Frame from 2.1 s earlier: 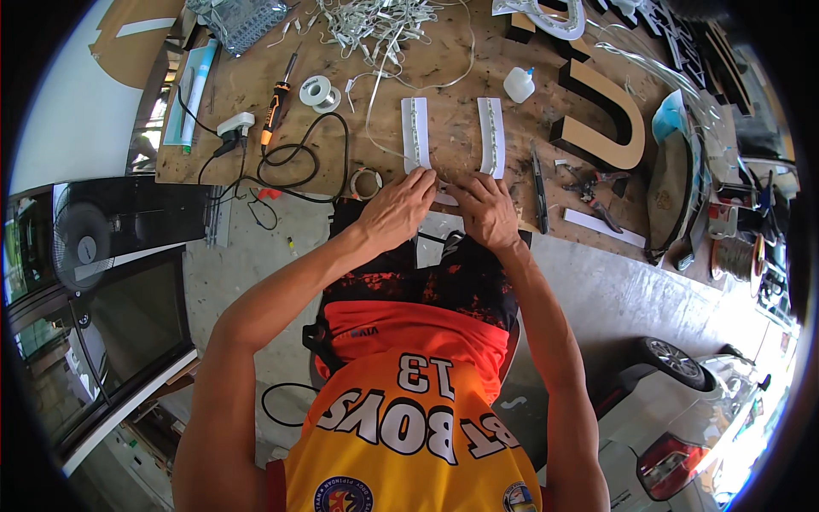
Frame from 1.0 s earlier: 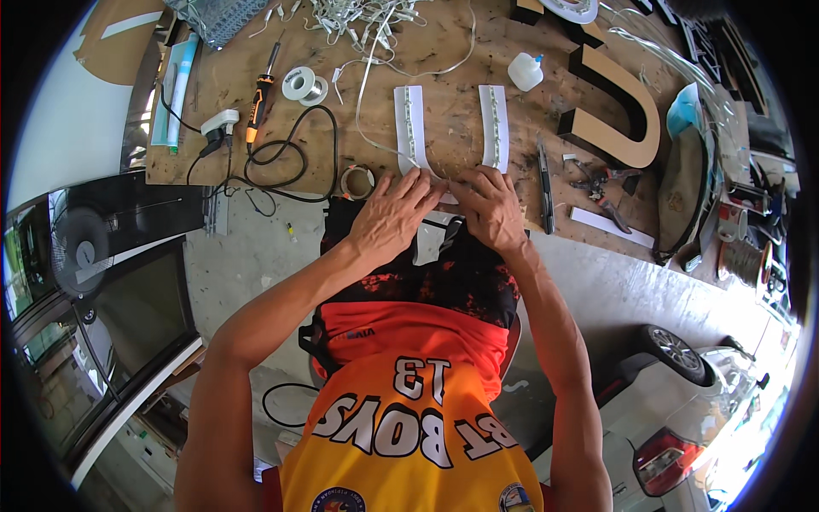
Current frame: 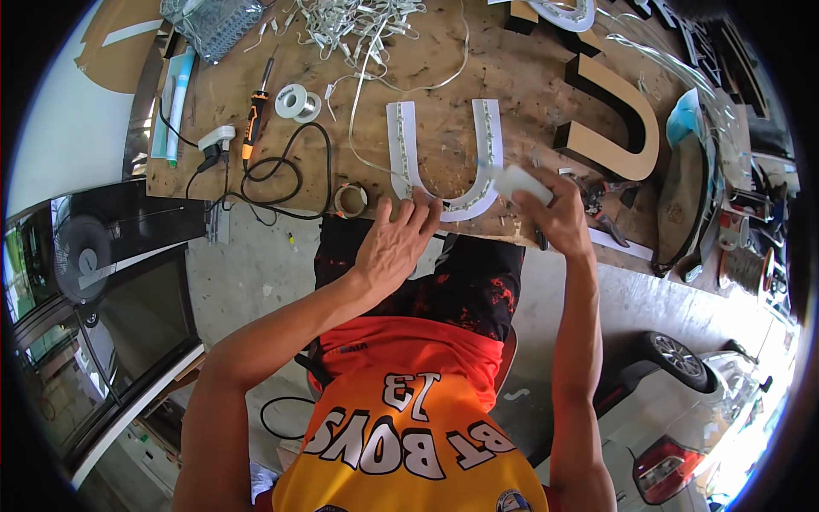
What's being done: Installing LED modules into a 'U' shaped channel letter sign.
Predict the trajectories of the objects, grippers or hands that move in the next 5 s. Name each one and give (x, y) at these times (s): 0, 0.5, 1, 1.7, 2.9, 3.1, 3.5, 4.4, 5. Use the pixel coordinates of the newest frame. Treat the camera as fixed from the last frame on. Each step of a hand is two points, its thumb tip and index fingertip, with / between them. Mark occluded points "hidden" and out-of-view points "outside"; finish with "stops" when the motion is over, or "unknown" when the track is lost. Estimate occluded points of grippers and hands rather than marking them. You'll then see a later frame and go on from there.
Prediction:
small white glue bottle with blue tip: (522, 187) (514, 205) (510, 196) (493, 196) (486, 193) (484, 191) (493, 188) (488, 177) (534, 189)
right hand: (520, 187)/(525, 172) (505, 212)/(511, 199) (503, 202)/(509, 184) (487, 204)/(493, 190) (480, 200)/(485, 184) (478, 198)/(484, 183) (487, 198)/(493, 184) (486, 189)/(489, 171) (526, 195)/(530, 178)

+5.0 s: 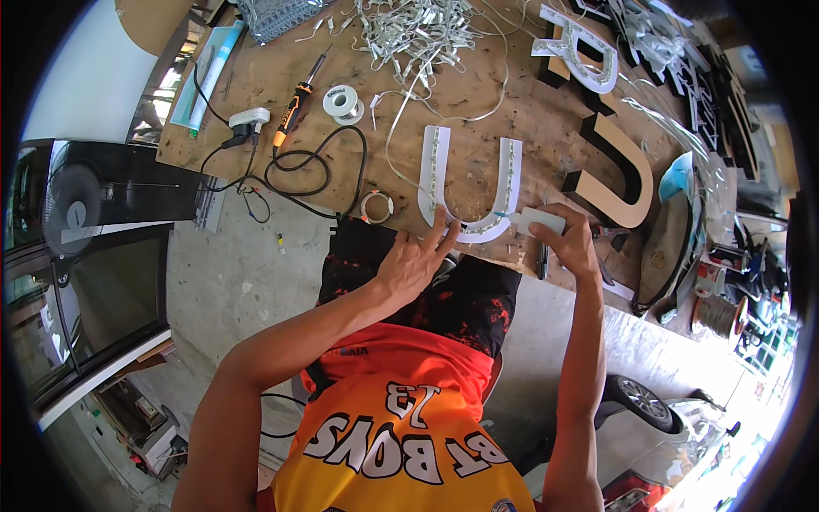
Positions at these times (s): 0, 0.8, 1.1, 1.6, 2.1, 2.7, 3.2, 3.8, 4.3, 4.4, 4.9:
small white glue bottle with blue tip: (540, 223) (531, 237) (514, 190) (493, 170) (477, 171) (550, 184) (529, 226) stops
left hand: (430, 250)/(454, 221) (420, 246)/(451, 216) (427, 252)/(451, 221) (435, 263)/(457, 226) (433, 262)/(457, 225) (433, 261)/(455, 224) (444, 263)/(452, 212) (442, 245)/(449, 204) (420, 253)/(447, 205) (421, 252)/(448, 206) (427, 252)/(448, 203)
right hand: (533, 227)/(537, 213) (522, 234)/(530, 223) (510, 186)/(516, 174) (487, 174)/(490, 160) (474, 179)/(473, 162) (547, 187)/(551, 173) (524, 232)/(541, 221) (462, 255)/(478, 235) (448, 261)/(459, 232) (451, 261)/(462, 233) (456, 266)/(462, 245)

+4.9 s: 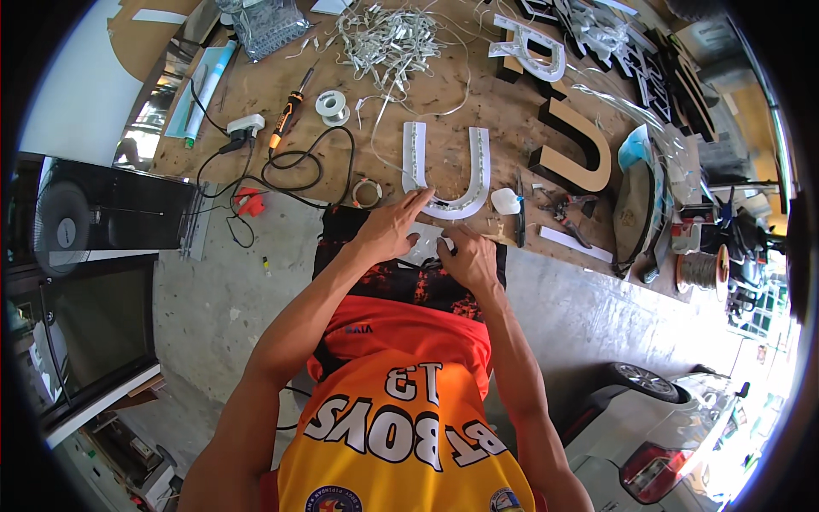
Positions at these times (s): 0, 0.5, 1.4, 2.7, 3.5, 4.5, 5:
small white glue bottle with blue tip: (505, 201) (505, 201) (505, 201) (494, 212) (457, 214) (509, 152) (510, 153)
white U backing plate with LED strip and lead wire: (447, 210) (433, 203) (474, 193) (446, 211) (431, 210) (450, 213) (449, 211)
left hand: (415, 236)/(430, 187) (415, 195)/(427, 164) (418, 180)/(421, 170) (413, 181)/(412, 176) (411, 177)/(414, 174) (428, 169)/(429, 167) (405, 194)/(410, 188)
right hand: (443, 246)/(445, 226) (428, 221)/(436, 196) (422, 224)/(430, 198) (486, 219)/(495, 209) (453, 217)/(458, 211) (503, 159)/(516, 154) (497, 218)/(510, 204)

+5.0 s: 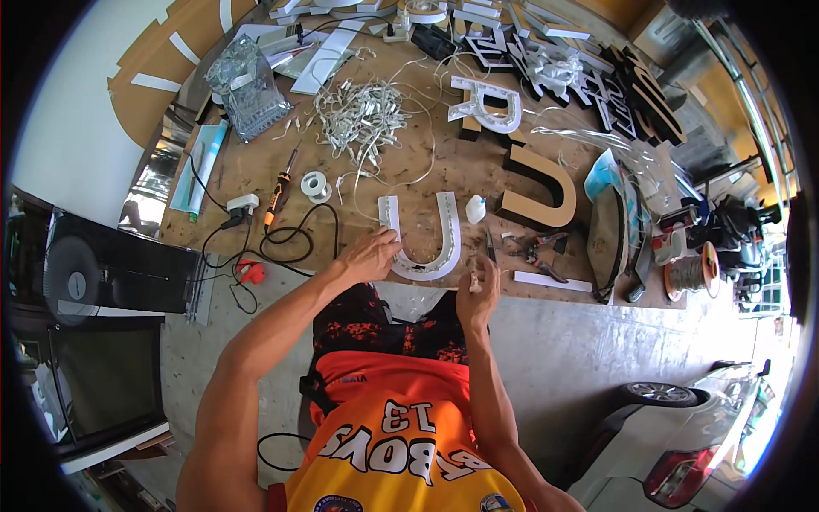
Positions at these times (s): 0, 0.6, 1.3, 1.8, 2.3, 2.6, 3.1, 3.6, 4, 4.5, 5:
left hand: (387, 260)/(390, 254) (389, 268)/(393, 254) (390, 265)/(394, 252) (394, 254)/(395, 244) (385, 140)/(383, 129) (387, 137)/(385, 128) (361, 120)/(358, 101) (354, 114)/(355, 108) (352, 144)/(352, 136) (415, 421)/(417, 396) unknown
right hand: (470, 272)/(480, 258) (492, 270)/(503, 259) (481, 283)/(485, 281) (456, 309)/(459, 317) (461, 297)/(455, 304) (466, 295)/(459, 300) (473, 271)/(474, 266) (494, 263)/(495, 257) (492, 261)/(494, 258) (495, 264)/(503, 272) (503, 278)/(510, 288)

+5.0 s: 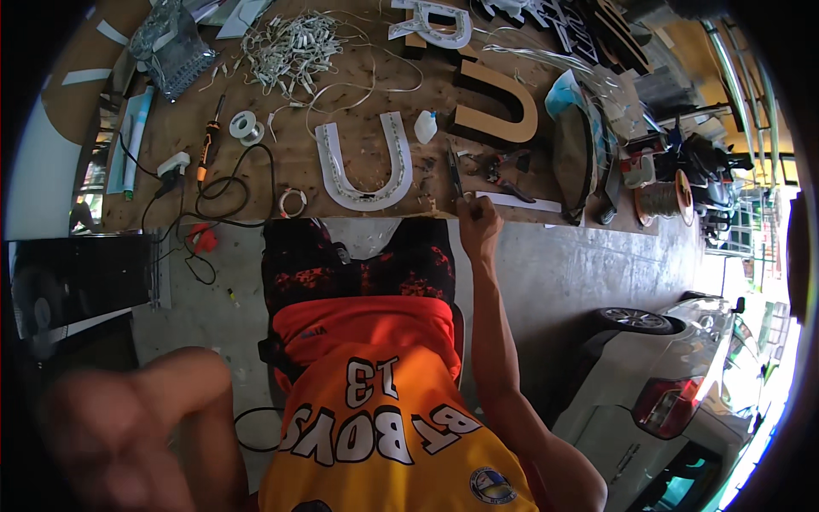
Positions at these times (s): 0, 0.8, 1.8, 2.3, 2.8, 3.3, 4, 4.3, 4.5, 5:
U channel letter shell with tan face and black sides: (521, 109) (521, 109) (521, 109) (521, 109) (523, 106) (518, 143) (390, 200) (393, 183) (398, 178) (395, 175)
right hand: (463, 200)/(472, 211) (443, 221)/(453, 234) (500, 186)/(502, 176) (497, 179)/(502, 160) (503, 143)/(505, 112) (478, 193)/(512, 152) (316, 205)/(344, 179) (320, 175)/(351, 154) stops

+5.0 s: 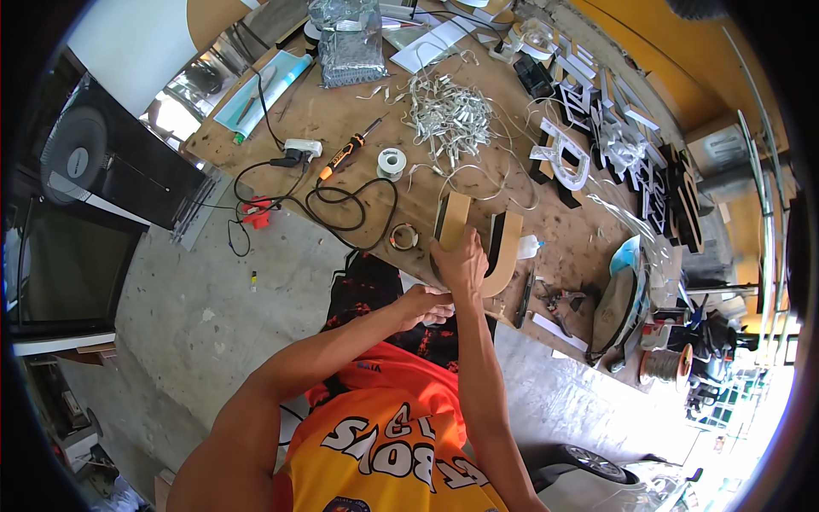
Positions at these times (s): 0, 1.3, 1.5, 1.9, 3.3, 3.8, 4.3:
white U backing plate with LED strip and lead wire: hidden hidden hidden hidden hidden (513, 289) (491, 278)
U channel letter shell with tan face and black sides: (493, 274) (473, 277) (465, 276) (480, 285) (514, 336) (524, 323) (515, 307)
left hand: (455, 294)/(455, 302) (462, 237)/(437, 216) (453, 237)/(436, 214) (465, 277)/(464, 232) (488, 390)/(512, 328) (527, 382)/(537, 319) (530, 364)/(548, 327)
right hand: (436, 241)/(465, 235) (494, 255)/(505, 251) (485, 257)/(492, 250) (475, 302)/(517, 285) (488, 326)/(514, 302) (501, 376)/(502, 336) (491, 360)/(509, 320)

